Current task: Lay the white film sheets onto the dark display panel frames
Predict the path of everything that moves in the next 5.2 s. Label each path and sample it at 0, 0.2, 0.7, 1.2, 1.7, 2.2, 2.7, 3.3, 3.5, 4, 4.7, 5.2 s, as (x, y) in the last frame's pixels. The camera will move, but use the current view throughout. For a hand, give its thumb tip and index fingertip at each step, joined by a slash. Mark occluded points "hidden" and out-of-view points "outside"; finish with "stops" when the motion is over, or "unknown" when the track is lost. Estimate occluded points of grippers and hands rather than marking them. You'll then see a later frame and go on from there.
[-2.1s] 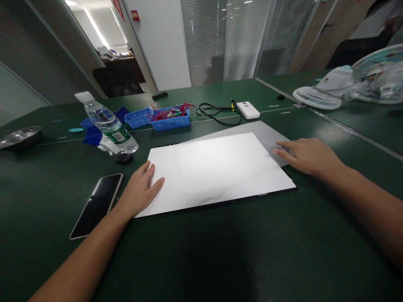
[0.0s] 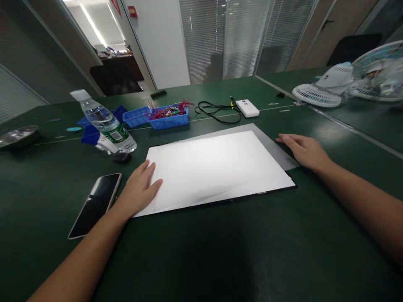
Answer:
dark display panel: (214, 171) (214, 171) (214, 171) (214, 171) (214, 171) (214, 171) (214, 171) (214, 171) (214, 171) (214, 171) (215, 171) (220, 166)
left hand: (160, 179)/(154, 165) (155, 179)/(154, 164) (155, 176)/(154, 164) (151, 177)/(154, 164) (148, 180)/(152, 163) (149, 176)/(152, 166) (164, 210)/(166, 171) (160, 219)/(168, 176) (162, 218)/(168, 177) (162, 196)/(166, 170) (164, 179)/(154, 165) (163, 178)/(154, 164)
right hand: (282, 137)/(277, 138) (278, 138)/(273, 140) (272, 145)/(274, 136) (269, 157)/(266, 153) (268, 159)/(265, 155) (269, 162)/(264, 157) (266, 160)/(257, 151) (266, 160)/(258, 152) (267, 159)/(258, 151) (266, 158)/(256, 151) (266, 150)/(263, 143) (283, 143)/(278, 128)

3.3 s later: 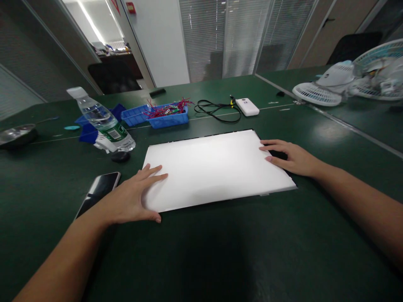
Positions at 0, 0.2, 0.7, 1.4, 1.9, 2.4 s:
dark display panel: (213, 170) (213, 170) (213, 170) (214, 170) (220, 165) (215, 167)
translucent white film sheet: (212, 170) (212, 170) (211, 169) (213, 169) (220, 163) (215, 165)
left hand: (159, 218)/(167, 175) (161, 217)/(167, 176) (161, 195)/(165, 169) (163, 178)/(153, 164) (162, 177)/(153, 163) (167, 191)/(167, 164)
right hand: (266, 159)/(257, 151) (266, 158)/(257, 150) (265, 157)/(256, 150) (265, 149)/(262, 142) (283, 142)/(278, 127) (270, 148)/(268, 134)

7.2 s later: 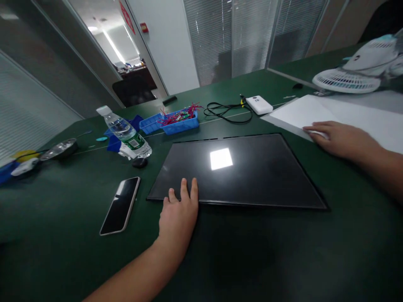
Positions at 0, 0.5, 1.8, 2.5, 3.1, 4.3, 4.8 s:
dark display panel: (234, 170) (228, 165) (220, 167) stops
translucent white film sheet: (356, 120) (355, 135) stops
glossy white sheet: (353, 122) (333, 128) (333, 128) (333, 128) (333, 128) (333, 128) (339, 117)
greyish translucent film sheet: (337, 130) (327, 131) hidden (243, 159) (226, 160) stops
left hand: (183, 201)/(195, 181) (211, 205)/(209, 181) (207, 195)/(201, 171) (207, 200)/(214, 186) (195, 186)/(193, 183) (190, 182)/(178, 167) (192, 182)/(175, 168)
right hand: (309, 132)/(306, 127) (315, 131)/(333, 130) unknown

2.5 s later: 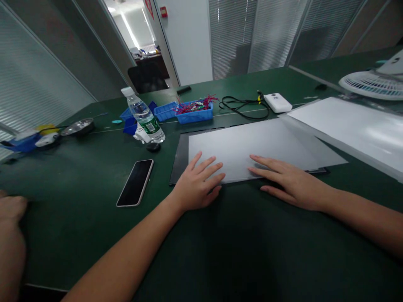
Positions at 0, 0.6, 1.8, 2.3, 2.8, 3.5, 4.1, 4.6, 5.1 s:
glossy white sheet: (359, 130) (359, 130) (359, 130) (361, 122) (333, 131) (278, 147) (259, 151) (241, 155) (239, 153)
greyish translucent film sheet: (259, 151) (240, 151) (240, 153) (238, 152) (238, 152) (238, 152) (238, 152) hidden hidden
left hand: (217, 186)/(226, 175) (207, 173)/(203, 170) (200, 169)/(189, 155) (202, 169)/(186, 155) (202, 169)/(186, 155) (196, 167)/(187, 156) (194, 162)/(186, 156) (193, 165)/(185, 155) (190, 163)/(184, 156)
right hand: (264, 185)/(247, 171) (274, 172)/(261, 161) (290, 150)/(293, 138) (330, 139)/(351, 143) unknown

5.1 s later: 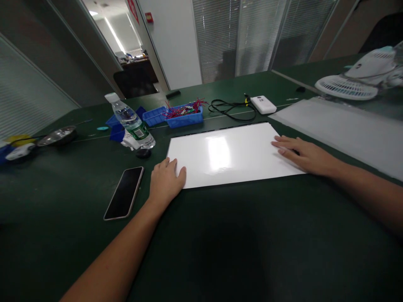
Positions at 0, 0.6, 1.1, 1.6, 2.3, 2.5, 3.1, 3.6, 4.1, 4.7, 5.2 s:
translucent white film sheet: (349, 131) (349, 131) (349, 131) (349, 131) (349, 131) (349, 131) (349, 131) (349, 131) (349, 131) (349, 131) (381, 138)
translucent white film sheet: hidden hidden hidden (369, 134) (303, 135) (265, 153) (242, 155) (229, 156) stops
left hand: (182, 168)/(176, 161) (184, 168)/(175, 162) (183, 167)/(171, 158) (186, 169)/(176, 160) (185, 169)/(175, 159) (185, 169)/(175, 159) (183, 165)/(175, 159) (183, 170)/(176, 158) (175, 172)/(176, 159) (182, 168)/(176, 159) (183, 169)/(175, 160)
right hand: (278, 151)/(270, 144) (276, 152)/(273, 139) (293, 141)/(295, 129) (319, 139)/(328, 139) (282, 152)/(274, 143) (262, 172)/(253, 168) (291, 145)/(286, 143) (292, 145)/(284, 146) (295, 141)/(289, 143) (295, 142)/(290, 146) (314, 134)/(328, 122)

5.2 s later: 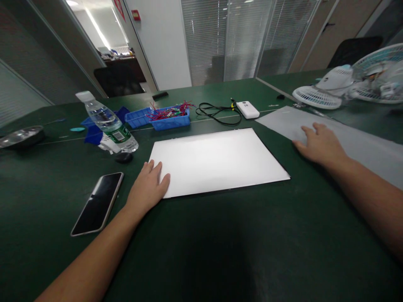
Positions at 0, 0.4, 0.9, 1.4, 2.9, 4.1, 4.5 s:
translucent white film sheet: (343, 144) (338, 137) (269, 153) (241, 157) (221, 161) (217, 159) (217, 157)
left hand: (167, 174)/(160, 164) (167, 174)/(161, 164) (168, 175)/(161, 164) (165, 170)/(163, 165) (155, 171)/(154, 162) (157, 170)/(156, 162) (162, 172)/(154, 163)
right hand: (292, 139)/(303, 128) (309, 135)/(313, 140) (262, 158)/(254, 152) (245, 179)/(237, 175) (272, 145)/(265, 144) (263, 150)/(260, 145) (274, 143)/(269, 135)

